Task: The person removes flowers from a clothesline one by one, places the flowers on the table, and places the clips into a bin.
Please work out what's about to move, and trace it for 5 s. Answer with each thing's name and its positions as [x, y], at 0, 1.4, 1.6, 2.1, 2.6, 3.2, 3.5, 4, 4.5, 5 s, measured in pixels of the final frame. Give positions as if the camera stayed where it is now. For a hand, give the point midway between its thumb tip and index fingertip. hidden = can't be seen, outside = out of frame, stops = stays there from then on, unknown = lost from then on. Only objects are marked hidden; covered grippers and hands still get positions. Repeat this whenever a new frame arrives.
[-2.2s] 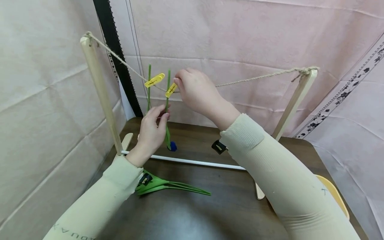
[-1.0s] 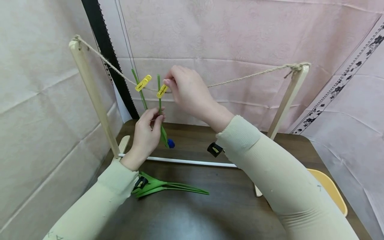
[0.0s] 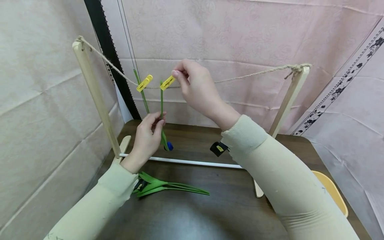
blue tulip: [162, 119] [170, 160] [170, 166] [164, 175] [163, 178] stops
yellow clothespin: [168, 83] [232, 140] [246, 152] [275, 165] [289, 175] [288, 178] [287, 178] hidden hidden hidden
left hand: [164, 117] [177, 160] [175, 167] [175, 177] [173, 182] [173, 182] [172, 182] [175, 183] [172, 160] [154, 131]
right hand: [172, 74] [226, 139] [239, 151] [267, 165] [283, 175] [285, 182] [283, 179] [282, 176] [261, 158] [219, 125]

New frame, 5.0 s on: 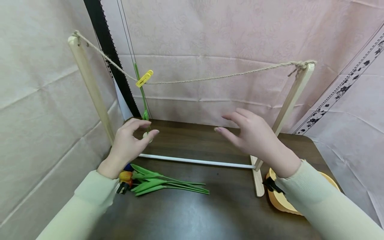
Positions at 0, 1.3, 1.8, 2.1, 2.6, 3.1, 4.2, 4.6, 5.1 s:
white tulip: [145, 103] [145, 104] [144, 105] [145, 106] [146, 108] [147, 110] [163, 137] [167, 153] [169, 168]
yellow clothespin: [145, 79] [146, 79] [145, 80] [144, 82] [143, 73] [147, 65] [204, 116] [240, 144] [275, 167]
left hand: [153, 129] [144, 103] [145, 105] [146, 105] [148, 108] [149, 109] [169, 136] [174, 153] [178, 169]
right hand: [219, 124] [147, 79] [147, 78] [146, 78] [148, 70] [156, 64] [205, 118] [238, 147] [271, 168]

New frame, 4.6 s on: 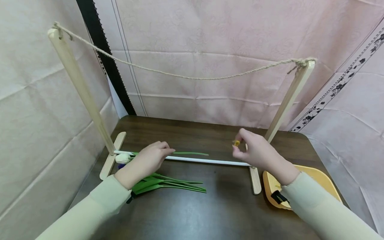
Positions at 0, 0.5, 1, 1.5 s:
white tulip: [162, 153] [165, 169] [164, 178] [163, 178]
yellow clothespin: [237, 143] [271, 166] [287, 173] [286, 175]
left hand: [169, 153] [173, 169] [175, 177] [172, 178]
right hand: [236, 146] [268, 167] [284, 176] [283, 178]

